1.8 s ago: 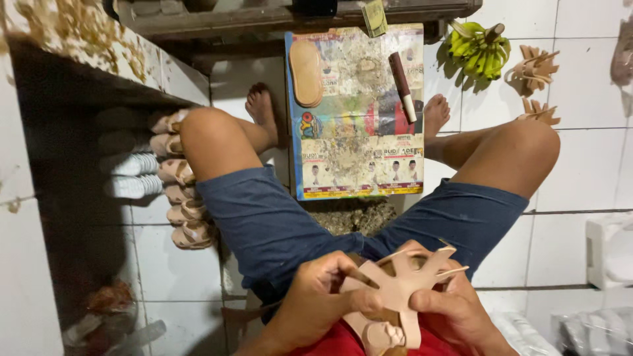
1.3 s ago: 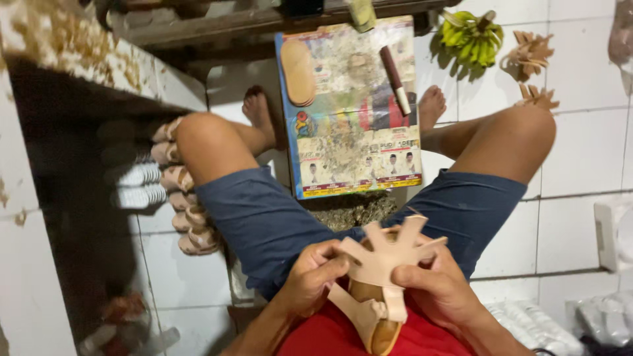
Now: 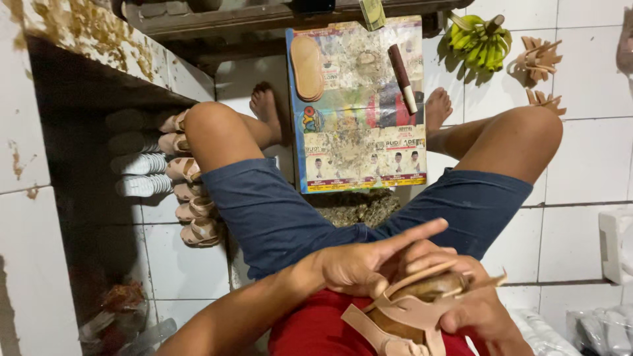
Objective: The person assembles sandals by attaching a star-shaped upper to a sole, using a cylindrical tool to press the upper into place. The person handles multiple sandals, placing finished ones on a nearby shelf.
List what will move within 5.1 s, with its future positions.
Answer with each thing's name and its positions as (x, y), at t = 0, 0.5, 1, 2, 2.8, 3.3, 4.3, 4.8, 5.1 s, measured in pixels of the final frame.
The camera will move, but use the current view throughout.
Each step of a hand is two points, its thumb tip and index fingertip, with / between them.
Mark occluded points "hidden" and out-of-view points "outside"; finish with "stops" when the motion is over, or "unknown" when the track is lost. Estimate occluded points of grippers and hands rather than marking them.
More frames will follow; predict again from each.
beige strapped sandal on a wooden last: (413, 311) (372, 281) (375, 293) (379, 303) (347, 296) (339, 299) (338, 300) (339, 300) (339, 309)
left hand: (380, 287)/(443, 223) (369, 282)/(364, 248) (371, 297)/(366, 264) (382, 321)/(380, 282) (333, 292)/(331, 254) (318, 306)/(319, 266) (315, 307)/(319, 265) (314, 303)/(317, 263) (317, 315)/(327, 276)
right hand: (447, 323)/(408, 263) (386, 288)/(376, 212) (377, 246)/(387, 252) (412, 299)/(395, 284) (383, 272)/(364, 248) (358, 265)/(362, 276) (366, 266)/(356, 263) (362, 263)/(359, 267) (353, 273)/(354, 278)

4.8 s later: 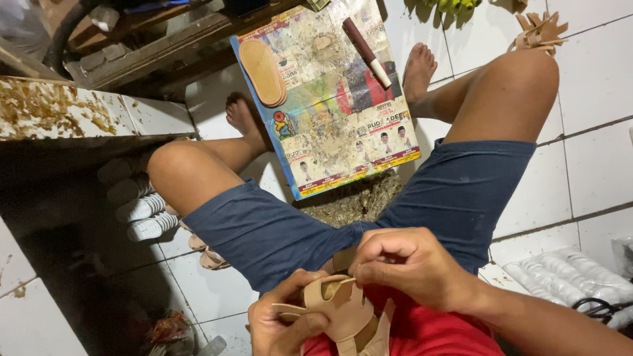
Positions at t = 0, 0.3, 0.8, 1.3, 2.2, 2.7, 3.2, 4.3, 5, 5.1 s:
beige strapped sandal on a wooden last: (346, 314) (348, 323) (355, 322) (359, 303) (395, 351) (390, 303) (397, 311) (387, 330) (321, 207) (323, 201)
left hand: (323, 321)/(320, 277) (327, 334)/(331, 290) (344, 334)/(341, 287) (349, 302)/(344, 264) (378, 354)/(392, 337) (384, 316)/(359, 278) (365, 288)/(383, 250) (378, 312)/(409, 277) (303, 203)/(308, 183) (310, 198)/(313, 181)
right hand: (360, 272)/(359, 275) (354, 284)/(358, 288) (365, 302)/(307, 242) (388, 264)/(388, 262) (414, 342)/(333, 256) (404, 304)/(384, 261) (432, 309)/(405, 263) (421, 354)/(391, 248) (347, 249)/(352, 187) (356, 236)/(356, 193)

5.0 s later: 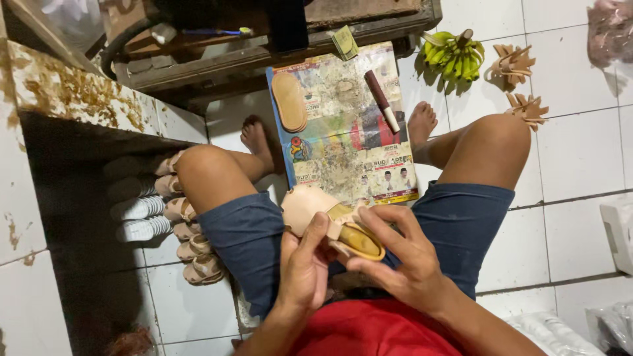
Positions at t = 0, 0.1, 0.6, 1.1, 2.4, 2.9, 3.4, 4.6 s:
beige strapped sandal on a wooden last: (331, 223) (334, 218) (345, 228) (346, 226) (339, 209) (367, 310) (319, 230) (339, 231)
left hand: (316, 217)/(320, 201) (322, 214)/(326, 200) (341, 232)/(328, 203) (345, 224)/(335, 195) (322, 205)/(321, 185) (344, 275)/(401, 290) (290, 212)/(323, 196) (291, 210)/(337, 198)
right hand: (350, 266)/(363, 208) (359, 256)/(365, 215) (368, 270)/(383, 235) (374, 258)/(366, 229) (360, 244)/(369, 206) (418, 334)/(386, 318) (354, 233)/(345, 200) (374, 228)/(356, 188)

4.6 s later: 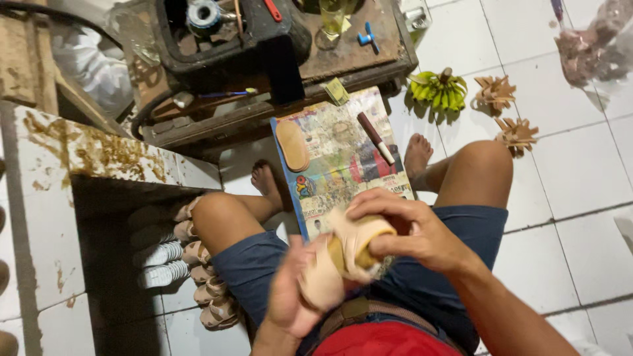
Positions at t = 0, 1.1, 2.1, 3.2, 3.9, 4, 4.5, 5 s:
beige strapped sandal on a wooden last: (342, 257) (326, 226) (344, 187) (285, 233) stops
left hand: (297, 241)/(339, 227) (308, 220)/(305, 207) (359, 222)/(344, 202) (284, 237)/(274, 231) (284, 236)/(277, 231) stops
right hand: (374, 251)/(355, 216) (357, 256)/(358, 219) (383, 199)/(378, 180) (280, 226)/(290, 218) (282, 224)/(287, 217) (283, 212)/(292, 215) (283, 228)/(291, 221) (282, 229)/(287, 222)

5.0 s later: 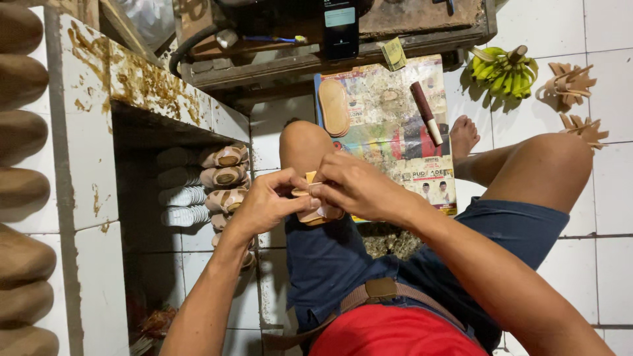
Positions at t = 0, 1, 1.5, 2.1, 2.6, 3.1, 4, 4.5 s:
beige strapped sandal on a wooden last: (318, 201) (332, 222) (330, 226) (345, 191) (364, 193) (358, 215) (329, 197) (326, 204)
left hand: (314, 204)/(310, 195) (325, 245)/(313, 239) (325, 249)/(312, 240) (313, 228)/(346, 209) (328, 220)/(370, 205) (332, 225)/(365, 220) (327, 217)/(309, 212) (326, 223)/(310, 218)
right hand: (315, 194)/(321, 187) (328, 239)/(323, 193) (323, 212)/(323, 203) (333, 158)/(337, 170) (349, 161)/(357, 173) (350, 192)/(383, 172) (322, 185)/(322, 175) (336, 210)/(327, 189)

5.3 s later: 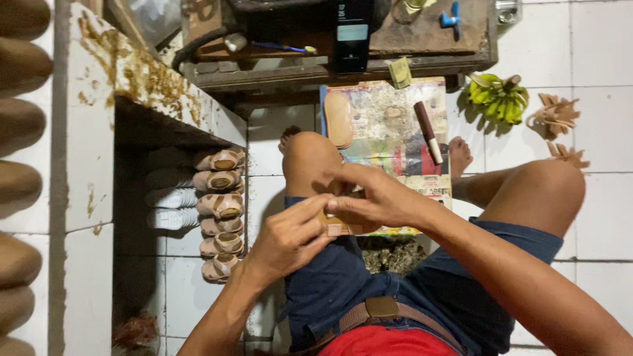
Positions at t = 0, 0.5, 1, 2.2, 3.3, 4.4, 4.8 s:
beige strapped sandal on a wooden last: (342, 220) (357, 181) (367, 182) (326, 210) (341, 205) (352, 220) (362, 279)
left hand: (330, 234)/(318, 229) (361, 219)/(325, 203) (371, 217)/(350, 165) (318, 201)/(323, 188) (299, 183)/(344, 162) (324, 199)/(358, 186) (345, 314)/(355, 245)
right hand: (333, 207)/(324, 181) (390, 201)/(379, 162) (379, 205)/(377, 170) (336, 201)/(319, 177) (396, 237)/(398, 219) (384, 243)/(363, 243) (374, 237)/(379, 261)

